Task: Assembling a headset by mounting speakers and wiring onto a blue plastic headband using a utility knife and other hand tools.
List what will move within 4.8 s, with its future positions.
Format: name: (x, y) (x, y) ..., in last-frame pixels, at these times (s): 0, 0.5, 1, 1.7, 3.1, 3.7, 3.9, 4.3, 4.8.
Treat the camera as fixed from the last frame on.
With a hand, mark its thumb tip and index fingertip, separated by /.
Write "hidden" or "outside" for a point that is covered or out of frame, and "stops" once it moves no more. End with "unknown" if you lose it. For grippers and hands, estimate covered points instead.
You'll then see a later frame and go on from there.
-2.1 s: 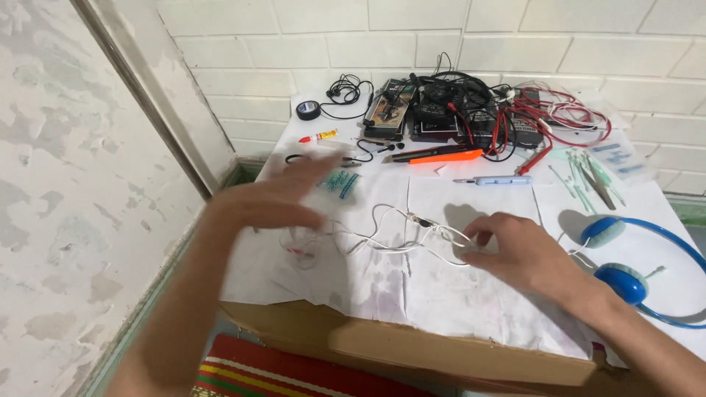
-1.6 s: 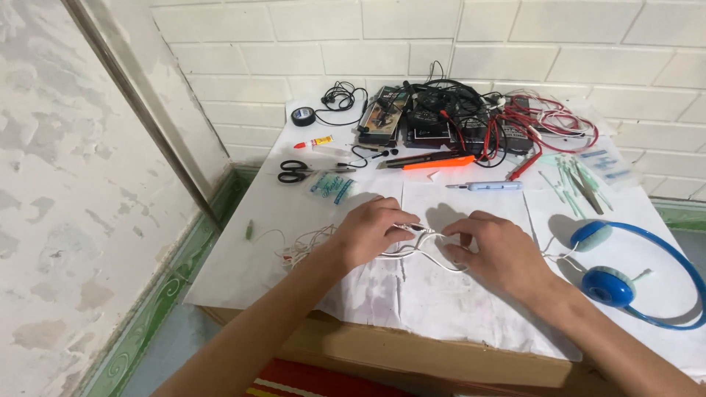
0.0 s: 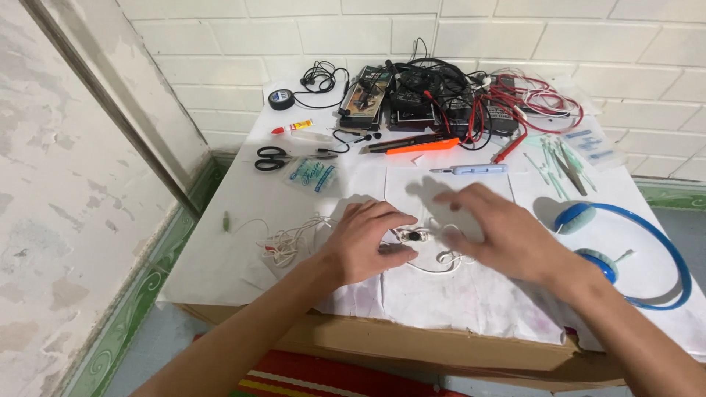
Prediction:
left hand: (412, 254)/(416, 224) (412, 245)/(415, 233) (419, 245)/(421, 233) (396, 241)/(401, 226) (407, 248)/(409, 230) (409, 250)/(412, 230) (410, 248)/(414, 225) (414, 248)/(419, 219) (414, 250)/(413, 174)
right hand: (450, 237)/(446, 210) (437, 227)/(430, 219) (433, 231)/(442, 234) (431, 241)/(434, 230) (430, 238)/(425, 228) (434, 226)/(422, 222) (433, 233)/(425, 229) (420, 242)/(420, 234) (419, 241)/(426, 237)

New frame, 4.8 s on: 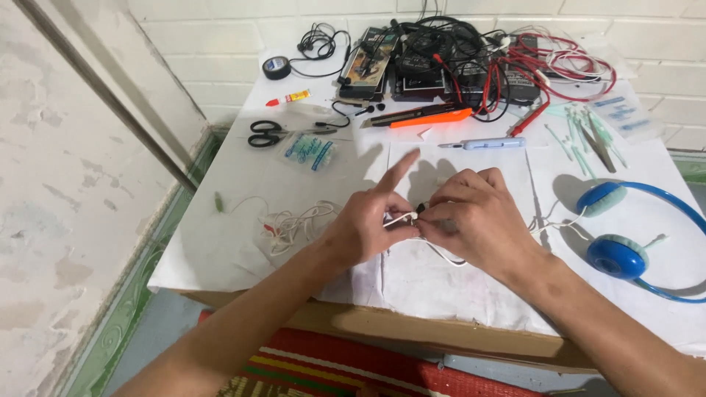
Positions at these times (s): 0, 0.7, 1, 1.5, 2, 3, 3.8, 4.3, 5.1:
small white plastic casing half: (415, 218) (419, 219) (427, 222) (431, 220) (432, 219) (436, 222) (465, 193) (462, 202) (476, 188)
left hand: (416, 235)/(416, 150) (417, 236)/(417, 161) (416, 229)/(434, 171) (417, 230)/(422, 211) (419, 227)/(451, 159) (414, 238)/(443, 164) (407, 197)/(417, 171) (421, 188)/(425, 181) (446, 182)/(443, 174)
right hand: (422, 225)/(429, 220) (435, 234)/(434, 220) (434, 236)/(433, 223) (429, 239)/(432, 221) (429, 236)/(435, 221) (434, 239)/(439, 225) (471, 207)/(474, 194) (475, 212)/(475, 195) (489, 194)/(476, 182)

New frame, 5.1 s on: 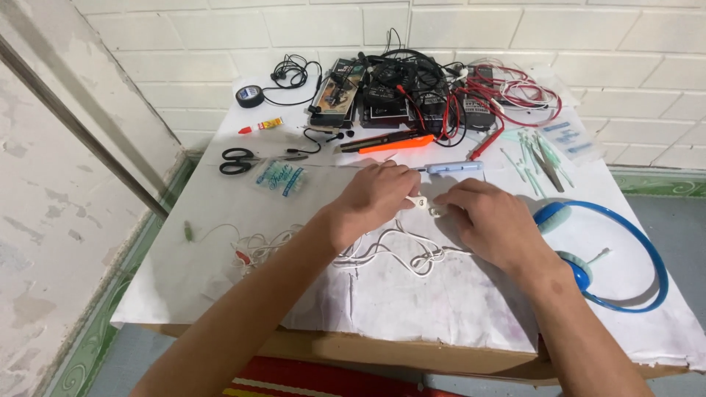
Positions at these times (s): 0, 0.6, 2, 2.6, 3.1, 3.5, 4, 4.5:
white headset cable with inline volume control: (375, 247) (375, 247) (375, 247) (335, 255) (371, 247) (362, 256) stops
small white plastic casing half: (435, 212) (441, 205) (441, 205) (451, 229) (435, 219) (435, 219) hidden hidden
small white plastic casing half: (417, 202) (430, 189) (479, 242) (475, 306) stops
light blue screwdriver: (450, 168) (450, 168) (450, 168) (450, 168) (459, 170) (600, 334) (571, 317) (552, 310)
left hand: (413, 203)/(410, 196) (434, 199)/(432, 184) (423, 198)/(414, 201) (440, 270)/(428, 247) (429, 212)/(430, 201) (446, 197)/(442, 198) (454, 312)/(447, 285) (461, 309)/(457, 298)
right hand: (451, 215)/(439, 203) (441, 193)/(435, 176) (493, 253)/(482, 232) (460, 236)/(462, 226) (468, 172)/(471, 161) (601, 347)/(589, 320) (556, 325)/(554, 300) (540, 321)/(534, 296)

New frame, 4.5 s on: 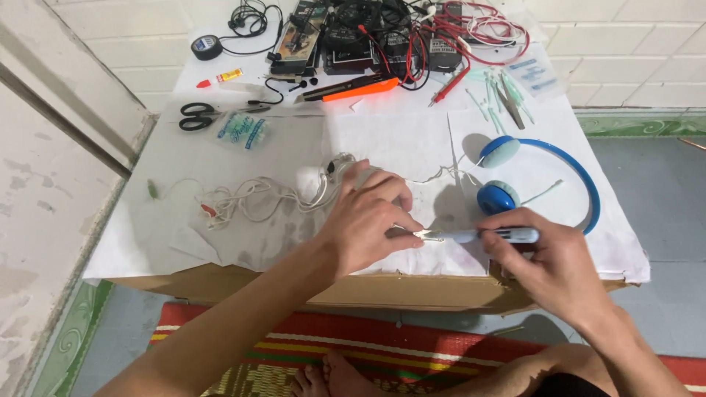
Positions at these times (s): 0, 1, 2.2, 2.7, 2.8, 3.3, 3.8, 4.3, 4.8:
light blue screwdriver: (496, 235) (477, 224) (499, 234) (459, 215) (452, 212) (504, 214) (497, 225) (511, 219) (508, 230)
right hand: (488, 249)/(485, 227) (455, 234)/(457, 220) (486, 235)/(486, 223) (444, 222)/(457, 215) (440, 221)/(455, 214) (486, 216)/(482, 214) (479, 232)/(473, 223) (490, 228)/(483, 219) (496, 239)/(488, 227)

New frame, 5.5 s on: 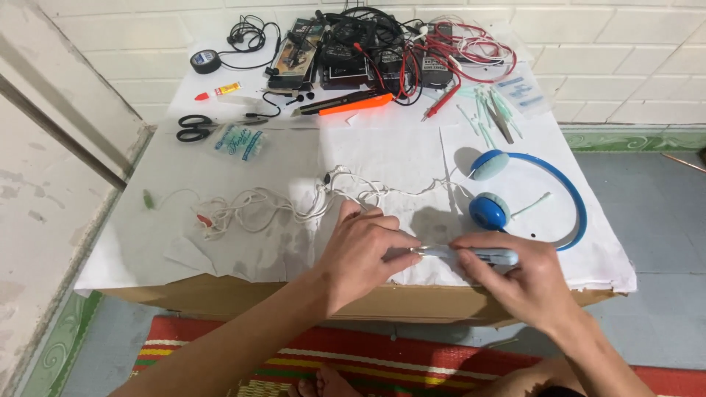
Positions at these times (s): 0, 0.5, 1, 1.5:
light blue screwdriver: (478, 255) (466, 273) (472, 254) (485, 251)
right hand: (463, 261)/(459, 241) (455, 276)/(449, 262) (458, 261)/(453, 245) (468, 257)/(466, 244)

